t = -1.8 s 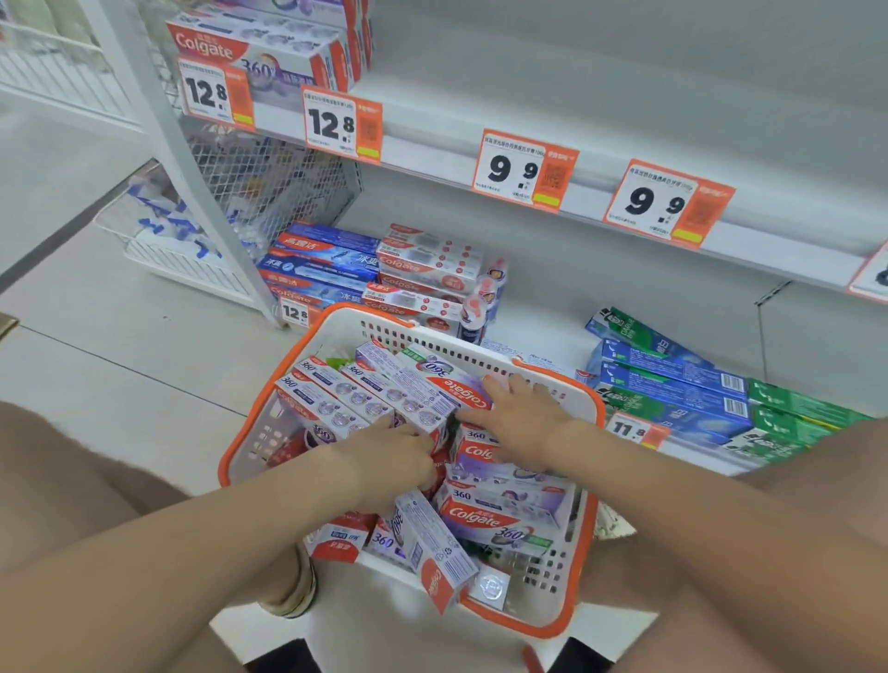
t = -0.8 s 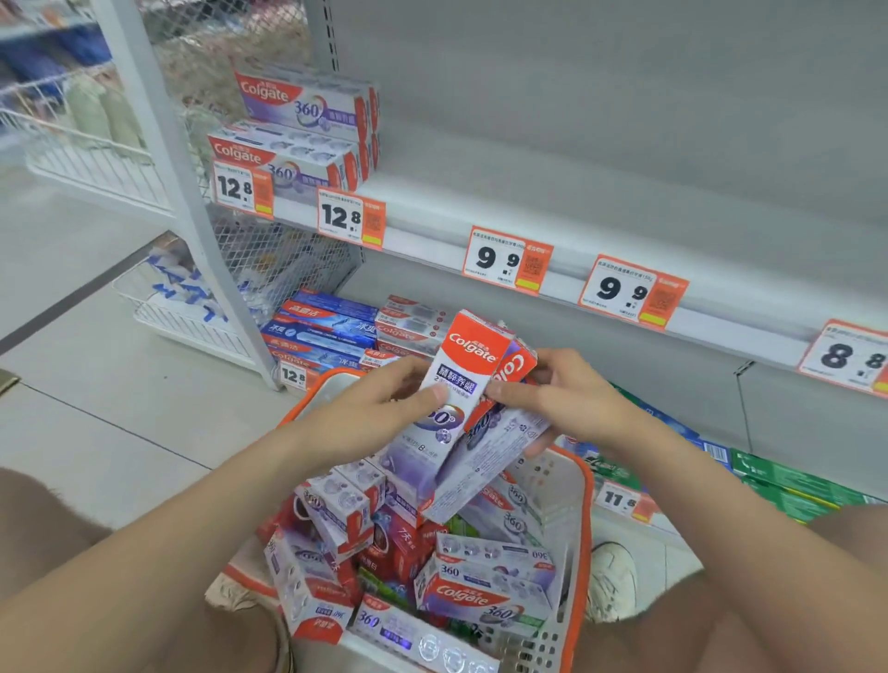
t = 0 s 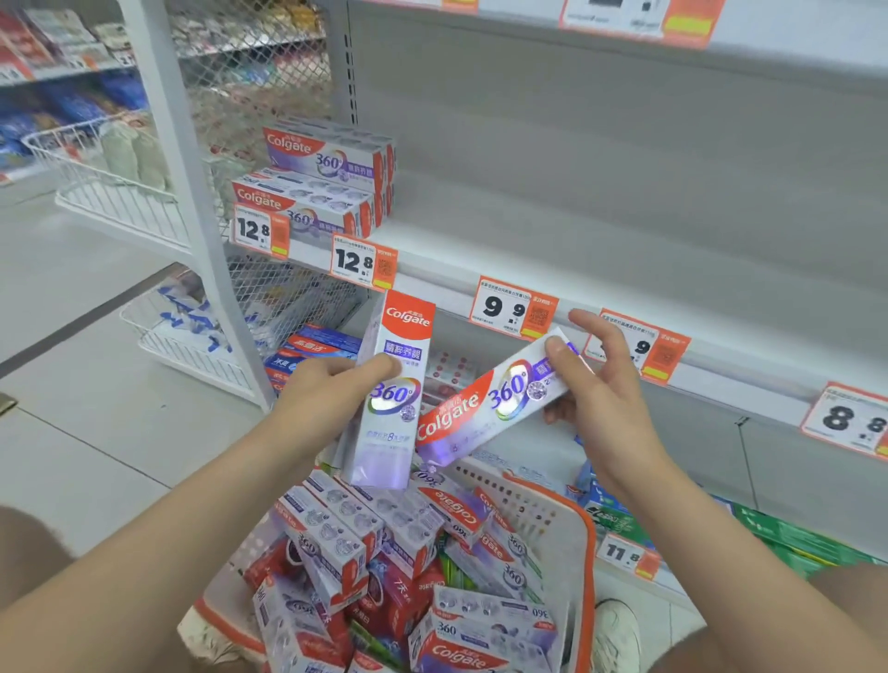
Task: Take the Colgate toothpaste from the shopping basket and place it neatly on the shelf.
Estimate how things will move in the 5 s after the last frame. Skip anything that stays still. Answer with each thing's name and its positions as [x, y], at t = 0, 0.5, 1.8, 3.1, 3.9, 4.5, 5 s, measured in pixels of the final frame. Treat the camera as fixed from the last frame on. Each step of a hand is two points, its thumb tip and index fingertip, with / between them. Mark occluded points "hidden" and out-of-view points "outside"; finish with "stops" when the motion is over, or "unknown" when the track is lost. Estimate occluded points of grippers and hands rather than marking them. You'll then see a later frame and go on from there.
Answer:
purple-label Colgate 360 box: [393, 390] [358, 327] [354, 308] [523, 198] [569, 271] [569, 271] [537, 263]
green-label Colgate 360 box: [355, 395] [314, 333] [313, 323] [420, 221] [427, 207] [403, 237] [416, 240]
purple-label Colgate 360 box: [499, 400] [494, 294] [303, 158] stops
left hand: [399, 363]/[396, 387] [375, 310]/[358, 314] [365, 286]/[339, 301] [418, 215]/[392, 202] [410, 214]/[397, 204] [381, 283]/[370, 242] [403, 280]/[392, 254]
right hand: [551, 343]/[562, 321] [547, 285]/[557, 284] [353, 267]/[375, 244] [510, 187]/[525, 166] [450, 232]/[451, 202] [430, 241]/[428, 227] [557, 271]/[566, 249]

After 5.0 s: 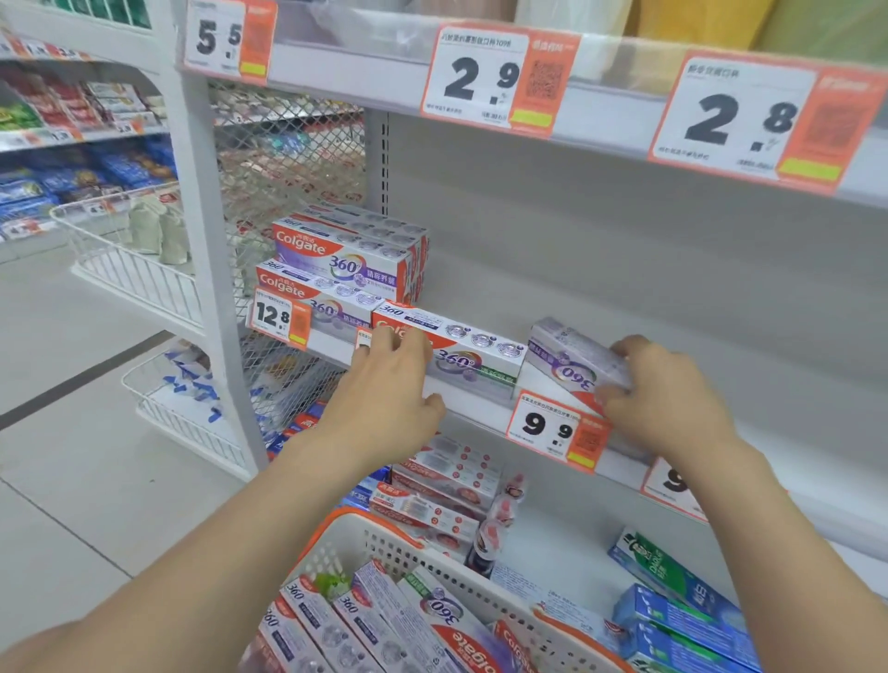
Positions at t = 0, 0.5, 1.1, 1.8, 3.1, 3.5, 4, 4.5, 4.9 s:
purple-label Colgate 360 box: [590, 382] [349, 272] [311, 265] [310, 264] [301, 239] [317, 298] [306, 255] [315, 263] [308, 258]
left hand: [436, 394]/[425, 362] [307, 301]/[282, 280] [304, 325]/[283, 259] [328, 324]/[315, 277] [293, 268]/[253, 221] [298, 280]/[306, 271] [316, 316]/[307, 277] [329, 323]/[320, 292] [331, 326]/[336, 294]
right hand: [610, 389]/[617, 361] [380, 292]/[389, 251] [378, 288]/[384, 229] [383, 282]/[369, 274] [322, 251]/[319, 190] [287, 256]/[332, 199] [344, 277]/[352, 232] [370, 312]/[384, 251] [370, 310]/[384, 268]

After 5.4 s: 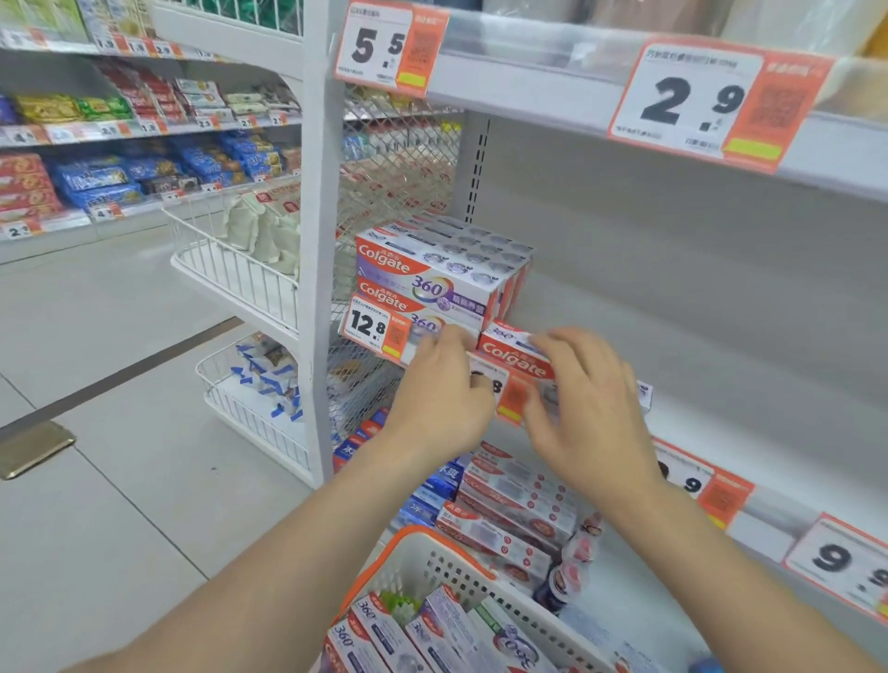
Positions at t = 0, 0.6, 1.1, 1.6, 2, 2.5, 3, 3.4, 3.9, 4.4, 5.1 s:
purple-label Colgate 360 box: hidden outside outside [560, 662] [626, 596] [653, 543] [609, 525] [616, 496] [666, 340] [487, 215] [465, 220]
purple-label Colgate 360 box: hidden outside outside outside [562, 615] [544, 578] [569, 547] [643, 460] [708, 315] [508, 187] [491, 203]
left hand: [476, 373]/[478, 343] outside/[464, 672] outside [549, 583]/[510, 563] [577, 568]/[550, 535] [546, 523]/[526, 501] [645, 542]/[611, 441] [610, 555]/[641, 411] [532, 357]/[498, 299] [469, 335]/[465, 271] [509, 479]/[502, 483]
right hand: [534, 394]/[535, 346] outside outside outside/[559, 624] [613, 639]/[592, 583] [689, 487]/[651, 507] [652, 484]/[665, 416] [634, 559]/[641, 394] [701, 361]/[737, 338] [499, 214]/[548, 195] [553, 456]/[546, 446]

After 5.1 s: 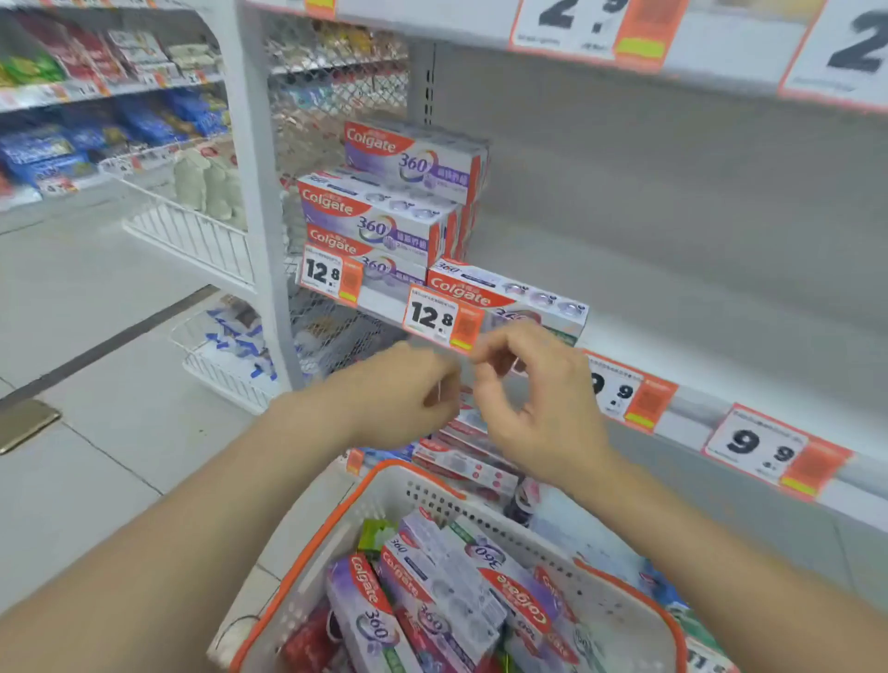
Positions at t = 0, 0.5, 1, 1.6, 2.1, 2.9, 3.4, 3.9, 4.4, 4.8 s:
purple-label Colgate 360 box: [437, 605] [437, 605] [429, 671] [490, 596] [501, 560] [511, 270] [395, 171] stops
green-label Colgate 360 box: [372, 617] [372, 617] [372, 617] [377, 637] [366, 651] [416, 309] [407, 307] [480, 308] [623, 236] [557, 281]
right hand: [486, 370]/[478, 362] outside outside/[476, 597] [509, 597]/[529, 584] [525, 557]/[559, 573] [540, 295]/[590, 287] [415, 167]/[440, 163] [468, 312]/[475, 265] [659, 258]/[695, 261] [596, 310]/[583, 278]

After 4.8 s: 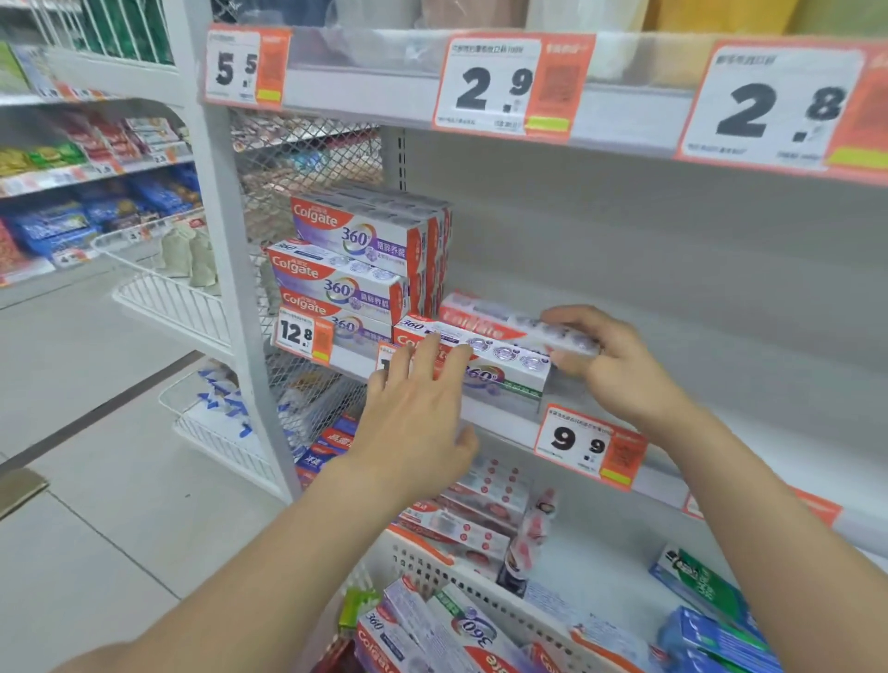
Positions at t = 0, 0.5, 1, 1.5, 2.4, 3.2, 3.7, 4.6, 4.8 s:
green-label Colgate 360 box: [519, 330] [485, 332] stops
green-label Colgate 360 box: outside outside outside outside outside [505, 588] [487, 586] [515, 502] [539, 469]
green-label Colgate 360 box: outside outside outside outside [592, 654] [593, 551] [576, 535] [541, 496] [551, 476]
left hand: [471, 424]/[469, 343] [463, 406]/[469, 346] [497, 534]/[492, 521] outside outside/[576, 656] [443, 518]/[454, 519] [452, 508]/[434, 504] [424, 466]/[433, 450] [466, 425]/[455, 408]
right hand: [559, 358]/[544, 327] [553, 341]/[526, 323] [534, 495]/[529, 516] outside outside/[590, 642] [590, 561]/[588, 562] [577, 546]/[574, 527] [594, 547]/[603, 488] [607, 510]/[630, 447]

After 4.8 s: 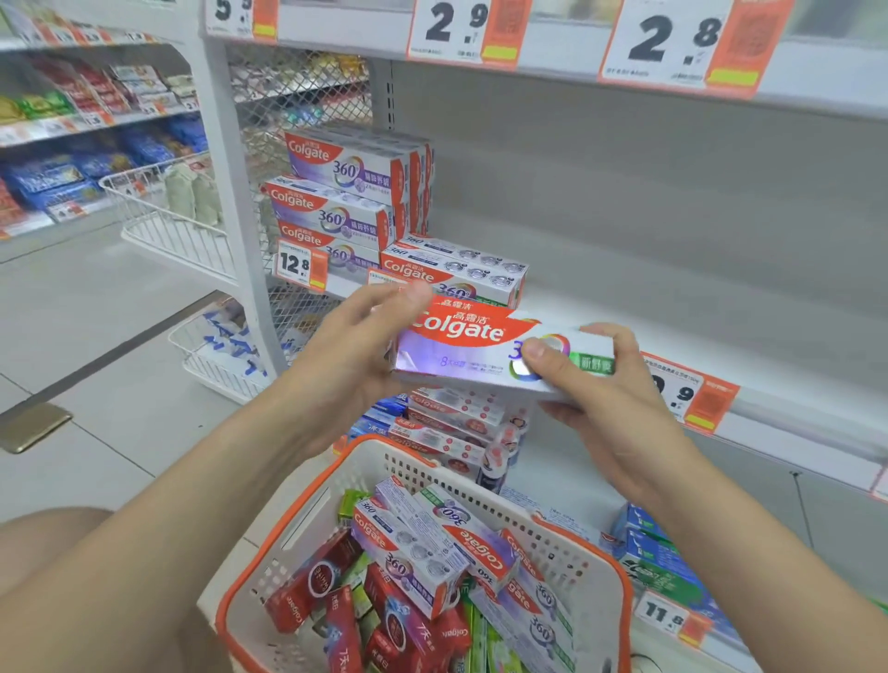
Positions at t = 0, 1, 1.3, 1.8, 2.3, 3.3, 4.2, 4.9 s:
green-label Colgate 360 box: [486, 333] [522, 220] [494, 227] [477, 231] stops
green-label Colgate 360 box: [502, 354] [515, 238] [484, 242] [469, 243] stops
left hand: [429, 297]/[426, 300] [449, 318]/[457, 270] [447, 313]/[457, 272] [444, 308]/[453, 273] [438, 302]/[453, 266] [365, 267]/[352, 191] [361, 258]/[368, 184] [390, 340]/[392, 341]
right hand: [532, 355]/[564, 328] [526, 236]/[548, 209] [512, 235]/[523, 225] [495, 242]/[501, 234] [528, 253]/[523, 250] [395, 214]/[409, 179] [415, 189]/[414, 174] [420, 347]/[403, 352]

